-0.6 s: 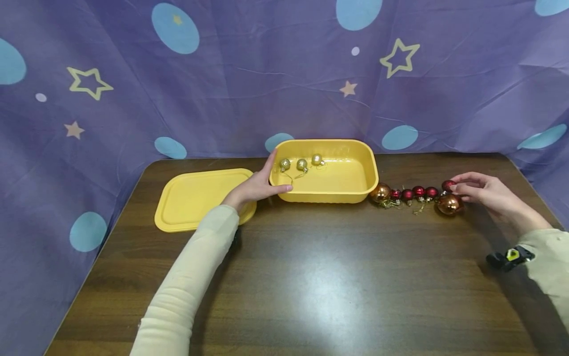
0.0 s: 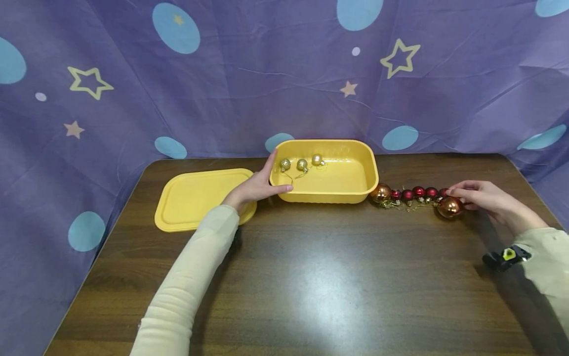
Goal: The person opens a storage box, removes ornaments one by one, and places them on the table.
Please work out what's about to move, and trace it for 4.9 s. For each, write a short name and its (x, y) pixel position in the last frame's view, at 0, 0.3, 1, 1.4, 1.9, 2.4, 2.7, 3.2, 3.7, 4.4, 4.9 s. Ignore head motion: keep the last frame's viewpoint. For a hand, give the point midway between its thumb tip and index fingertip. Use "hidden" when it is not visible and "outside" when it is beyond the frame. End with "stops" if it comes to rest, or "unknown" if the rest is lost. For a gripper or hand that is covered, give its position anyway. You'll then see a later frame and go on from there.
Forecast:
small glittery gold ball ornament: (285, 164) (285, 164) (285, 164) (285, 164) (285, 164) (285, 164) (285, 164) (285, 164) (285, 164) (283, 166) (282, 178)
right hand: (440, 192) (438, 194) (446, 176) (420, 175) (387, 167) (352, 168) (336, 171) (310, 169) (294, 168) (276, 167) (275, 180)

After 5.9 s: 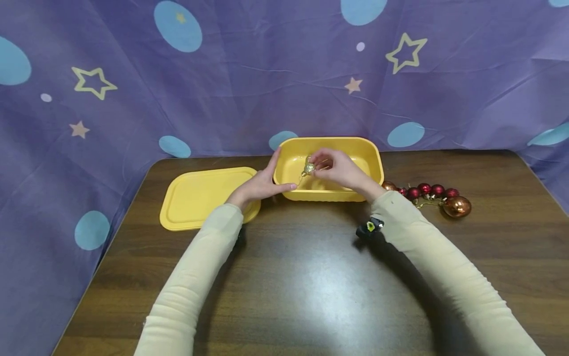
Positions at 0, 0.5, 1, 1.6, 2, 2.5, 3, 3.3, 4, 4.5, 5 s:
small glittery gold ball ornament: (309, 168) (342, 173) (373, 184) (394, 197) (401, 204) (400, 204) (401, 205) (400, 204) (406, 212) (408, 219) (408, 219)
right hand: (305, 170) (337, 174) (368, 184) (389, 197) (395, 203) (397, 205) (398, 204) (399, 204) (396, 194) (371, 180) (343, 166)

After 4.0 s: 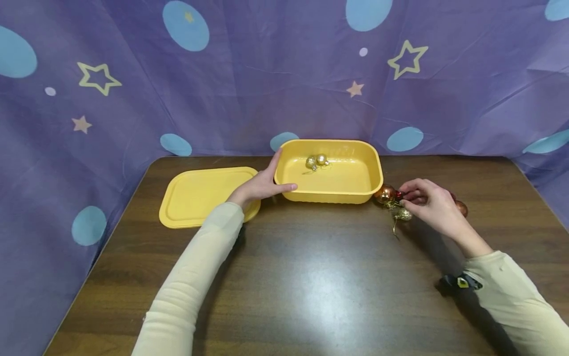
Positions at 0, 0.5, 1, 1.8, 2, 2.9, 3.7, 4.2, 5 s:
small glittery gold ball ornament: (310, 162) (310, 162) (310, 162) (310, 162) (310, 162) (309, 171) (312, 169) (339, 170) (383, 185)
right hand: (395, 197) (371, 182) (344, 168) (308, 165) (304, 163) (297, 162) (303, 167) (328, 168) (374, 182)

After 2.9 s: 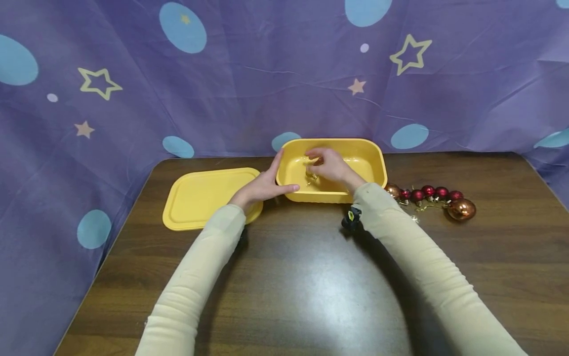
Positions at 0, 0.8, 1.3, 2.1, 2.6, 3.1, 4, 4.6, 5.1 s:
small glittery gold ball ornament: (311, 171) (314, 169) (341, 170) (387, 184) (406, 202) (416, 209) (419, 220) stops
right hand: (299, 162) (304, 167) (330, 168) (377, 182) (396, 200) (408, 209) (412, 218) (415, 198) (388, 175)

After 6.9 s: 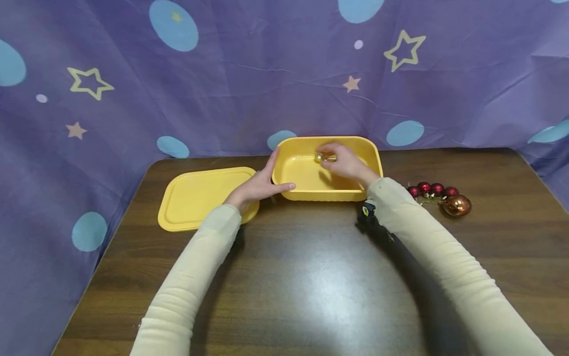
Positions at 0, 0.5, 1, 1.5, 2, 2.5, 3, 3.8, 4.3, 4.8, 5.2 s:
small smooth gold ball ornament: (319, 157) (321, 167) (327, 162) (348, 171) (370, 174) (393, 177) (411, 191) (422, 202) (425, 205) (426, 208) (425, 210)
right hand: (313, 157) (313, 168) (321, 164) (341, 173) (365, 176) (385, 176) (402, 190) (415, 200) (417, 203) (419, 207) (418, 211)

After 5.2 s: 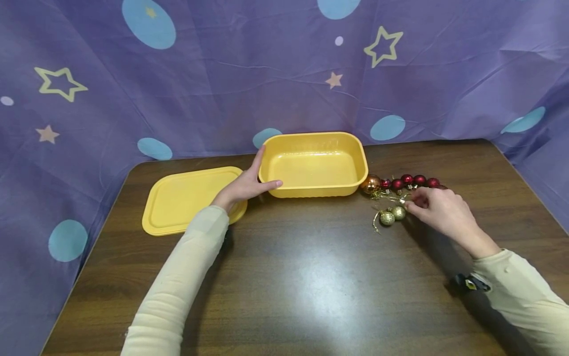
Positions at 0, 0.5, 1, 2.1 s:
right hand: (401, 204) (398, 205) (405, 203) (428, 204)

